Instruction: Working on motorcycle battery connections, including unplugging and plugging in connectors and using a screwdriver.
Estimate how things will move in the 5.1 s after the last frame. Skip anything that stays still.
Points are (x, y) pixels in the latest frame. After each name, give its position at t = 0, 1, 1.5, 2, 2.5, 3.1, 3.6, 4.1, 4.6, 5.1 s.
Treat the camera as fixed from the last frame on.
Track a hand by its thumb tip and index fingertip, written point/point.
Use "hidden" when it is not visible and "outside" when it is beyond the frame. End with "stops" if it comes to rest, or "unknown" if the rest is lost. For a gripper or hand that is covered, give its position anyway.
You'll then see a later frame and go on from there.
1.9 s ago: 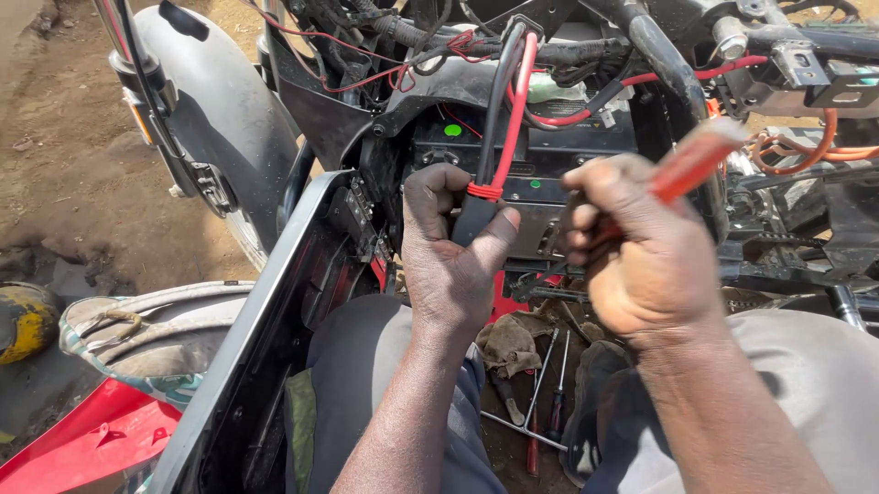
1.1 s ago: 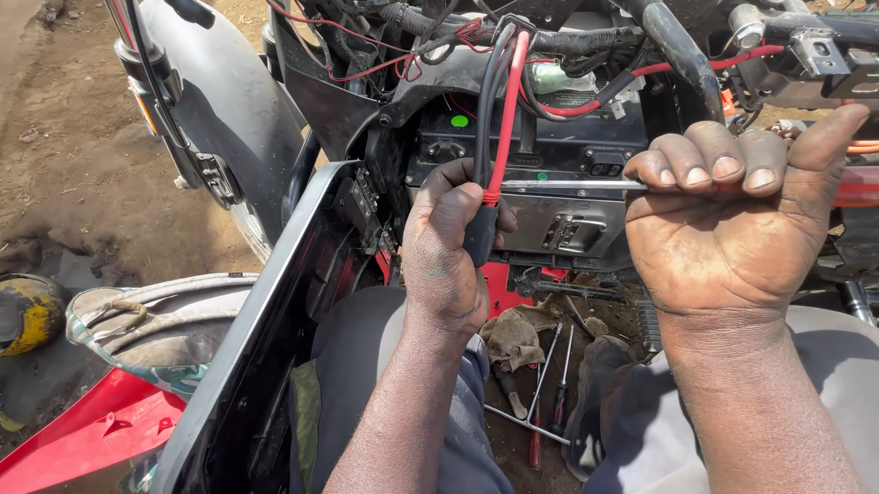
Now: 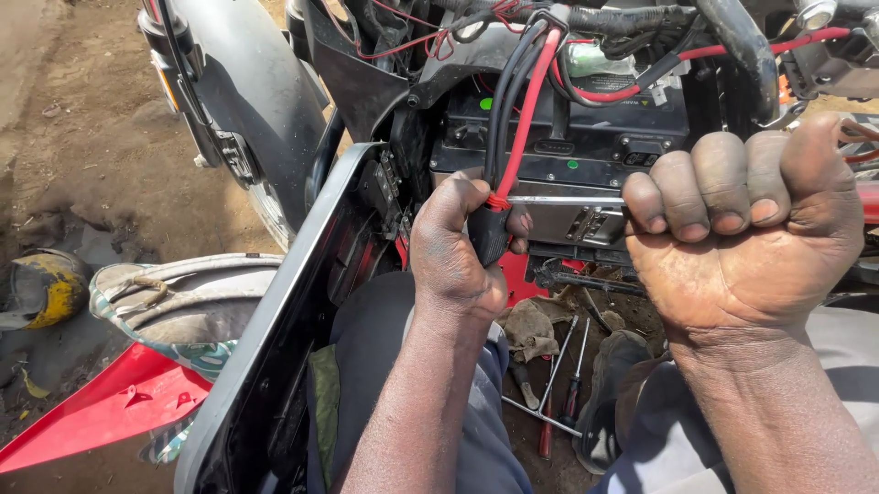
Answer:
long screwdriver with red handle: (618, 202) (666, 185) (638, 196) (701, 185) (643, 208) (696, 189) (655, 201) (719, 168) (614, 156) (531, 162)
black battery connector with red and black cables: (490, 231) (516, 225) (506, 229) (518, 219) (523, 226) (511, 219) (514, 232) (510, 178) (446, 198) (449, 206)
left hand: (478, 190)/(485, 187) (506, 182)/(543, 181) (498, 185)/(522, 193) (501, 177)/(522, 196) (517, 191)/(513, 199) (501, 173)/(516, 177) (517, 193)/(513, 182) (540, 191)/(493, 150) (426, 156)/(426, 143) (437, 162)/(445, 157)
right hand: (822, 120)/(768, 221) (845, 141)/(827, 204) (793, 155)/(788, 211) (862, 178)/(869, 218) (802, 218)/(816, 254) (876, 161)/(877, 210) (833, 193)/(839, 229) outside (824, 63)/(766, 168) (692, 78)/(655, 177)

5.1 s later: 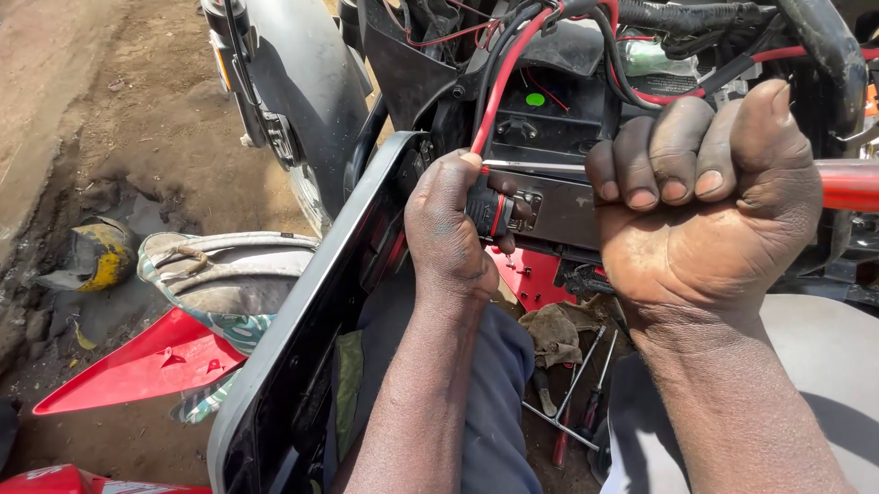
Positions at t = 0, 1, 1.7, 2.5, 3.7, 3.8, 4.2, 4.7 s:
long screwdriver with red handle: (580, 169) (622, 165) (573, 193) (664, 180) (673, 201) (660, 201) (668, 204) (696, 192)
black battery connector with red and black cables: (486, 207) (498, 215) (493, 225) (527, 215) (545, 229) (538, 228) (539, 240) (553, 232)
left hand: (478, 162)/(486, 158) (473, 166)/(506, 168) (461, 176)/(482, 182) (503, 166)/(549, 173) (557, 165)/(561, 196) (561, 173)/(549, 197) (563, 189)/(554, 200) (559, 167)/(578, 186)
right hand: (770, 89)/(715, 193) (811, 76)/(759, 171) (717, 119)/(700, 210) outside/(822, 209) (878, 118)/(839, 219) (859, 128)/(828, 226) (867, 111)/(839, 210) outside/(855, 203)

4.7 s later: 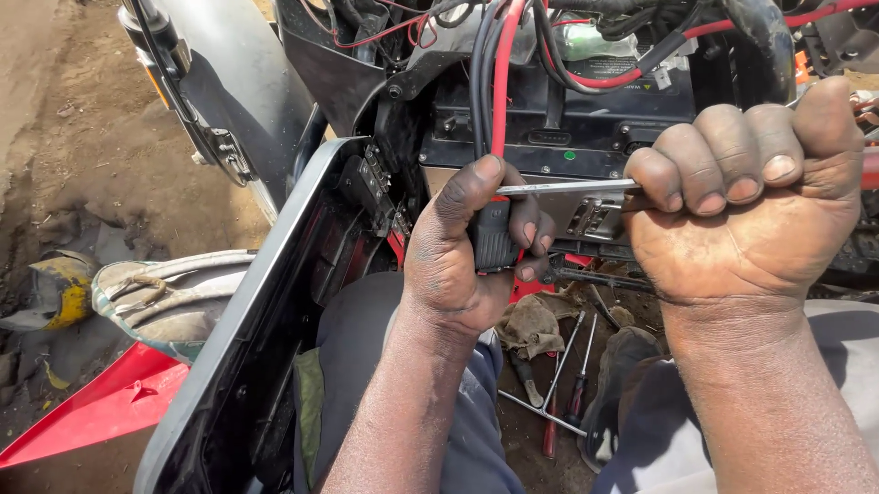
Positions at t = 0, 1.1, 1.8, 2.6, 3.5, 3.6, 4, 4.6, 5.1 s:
long screwdriver with red handle: (626, 184) (602, 195) (630, 192) (748, 184) (665, 205) (686, 202) (664, 199) (693, 200) (627, 219)
black battery connector with red and black cables: (493, 236) (476, 248) (489, 242) (560, 231) (524, 219) (529, 221) (518, 222) (540, 224) (529, 238)
left hand: (491, 169)/(514, 186) (493, 199)/(486, 219) (479, 185)/(516, 193) (590, 258)/(587, 228) (551, 212)/(522, 222) (559, 210)/(533, 207) (558, 199)/(524, 182) (576, 209)/(530, 203) (553, 212)/(518, 210)
right hand: (828, 88)/(779, 184) (734, 150)/(750, 192) (801, 90)/(791, 177) outside (847, 177)/(853, 218) (858, 145)/(871, 206) (838, 165)/(849, 211) outside (816, 93)/(795, 210)

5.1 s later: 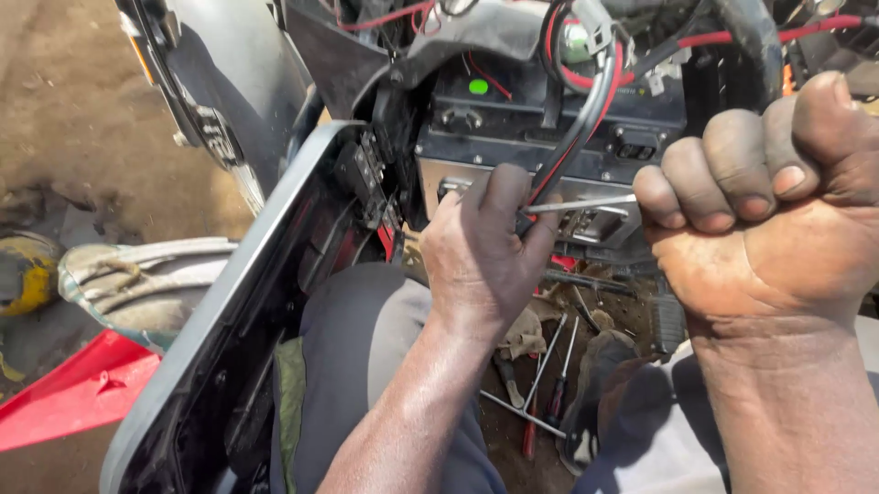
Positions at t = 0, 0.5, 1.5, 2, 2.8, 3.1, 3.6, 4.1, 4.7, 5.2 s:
long screwdriver with red handle: (628, 199) (696, 186) (645, 198) (586, 215) (696, 204) (685, 211) (678, 217) (676, 218) (672, 220) (671, 228)
black battery connector with red and black cables: (523, 222) (533, 206) (532, 206) (509, 207) (536, 240) (527, 240) (524, 253) (551, 254) (531, 258) (520, 249)
left hand: (548, 197)/(514, 193) (566, 210)/(569, 196) (545, 208)/(537, 207) (529, 218)/(541, 201) (557, 216)/(569, 200) (529, 193)/(568, 199) (568, 180)/(549, 226) (569, 191)/(547, 254) (568, 183)/(557, 238) (541, 156)/(546, 228)
right hand: (823, 73)/(792, 193) (849, 200)/(862, 255) (788, 183)/(830, 235) (753, 203)/(750, 260) (875, 166)/outside (863, 175)/(870, 241) (841, 171)/(854, 229) unknown

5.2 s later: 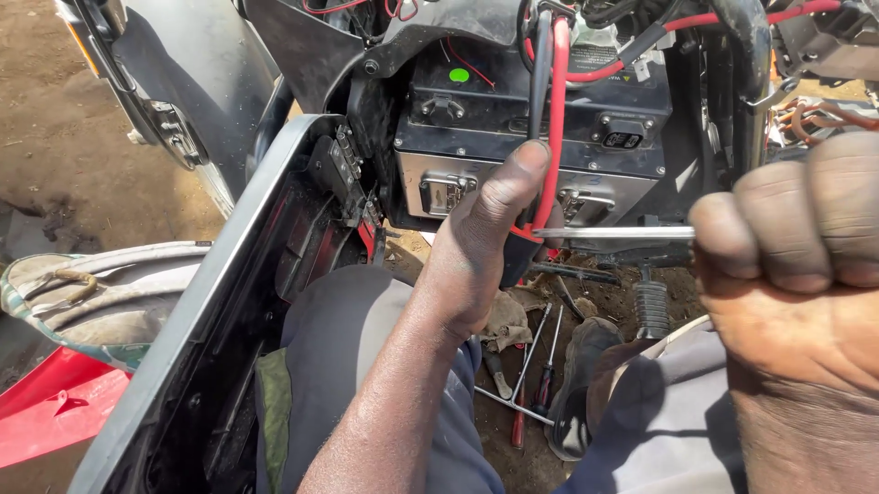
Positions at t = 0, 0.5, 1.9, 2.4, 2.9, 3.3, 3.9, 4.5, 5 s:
long screwdriver with red handle: (683, 233) (679, 223) hidden (696, 203) (710, 202) (689, 211) (700, 208) (677, 225) (707, 218)
black battery connector with red and black cables: (519, 255) (532, 251) (419, 143) (525, 205) (532, 205) (524, 205) (519, 201) (536, 220) (530, 209)
left hand: (540, 158)/(545, 232) (535, 144)/(563, 229) (418, 145)/(407, 104) (561, 222)/(566, 173) (576, 216)/(570, 162) (572, 210)/(562, 172) (550, 215)/(546, 179) (541, 243)/(551, 198) (545, 228)/(561, 192)
right hand: outside (852, 180)/(862, 232) unknown

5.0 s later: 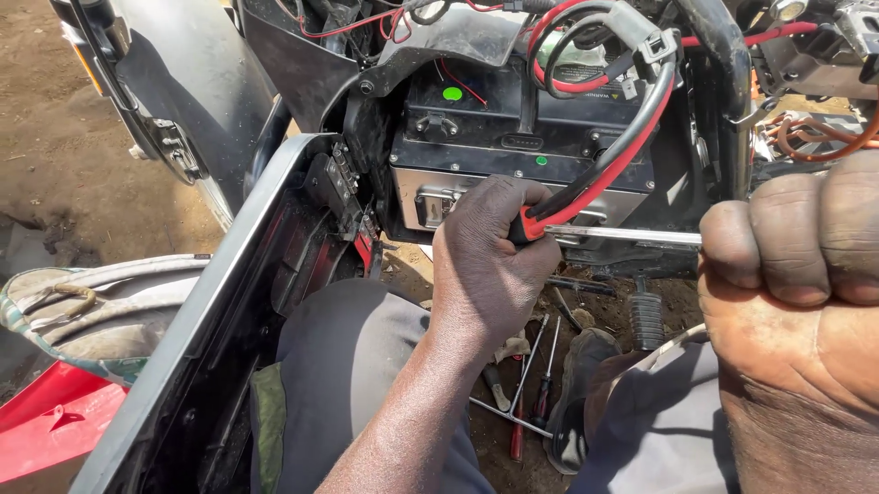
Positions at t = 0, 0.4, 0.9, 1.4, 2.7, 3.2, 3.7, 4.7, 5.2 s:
long screwdriver with red handle: (691, 239) (638, 248) (755, 238) hidden (708, 244) (701, 250) (703, 279) (738, 263) (759, 259)
black battery connector with red and black cables: (522, 228) (516, 230) (558, 232) (559, 243) (551, 259) (552, 266) (589, 311) (580, 294) (572, 285)
left hand: (537, 246)/(551, 211) (530, 254)/(542, 217) (540, 253)/(578, 190) (564, 259)/(583, 229) (604, 297)/(574, 230) (595, 306)/(581, 236) (607, 359)/(614, 307) (605, 332)/(594, 283) (596, 320)/(588, 277)
right hand: (874, 205)/outside (822, 255)/(828, 292) outside unknown

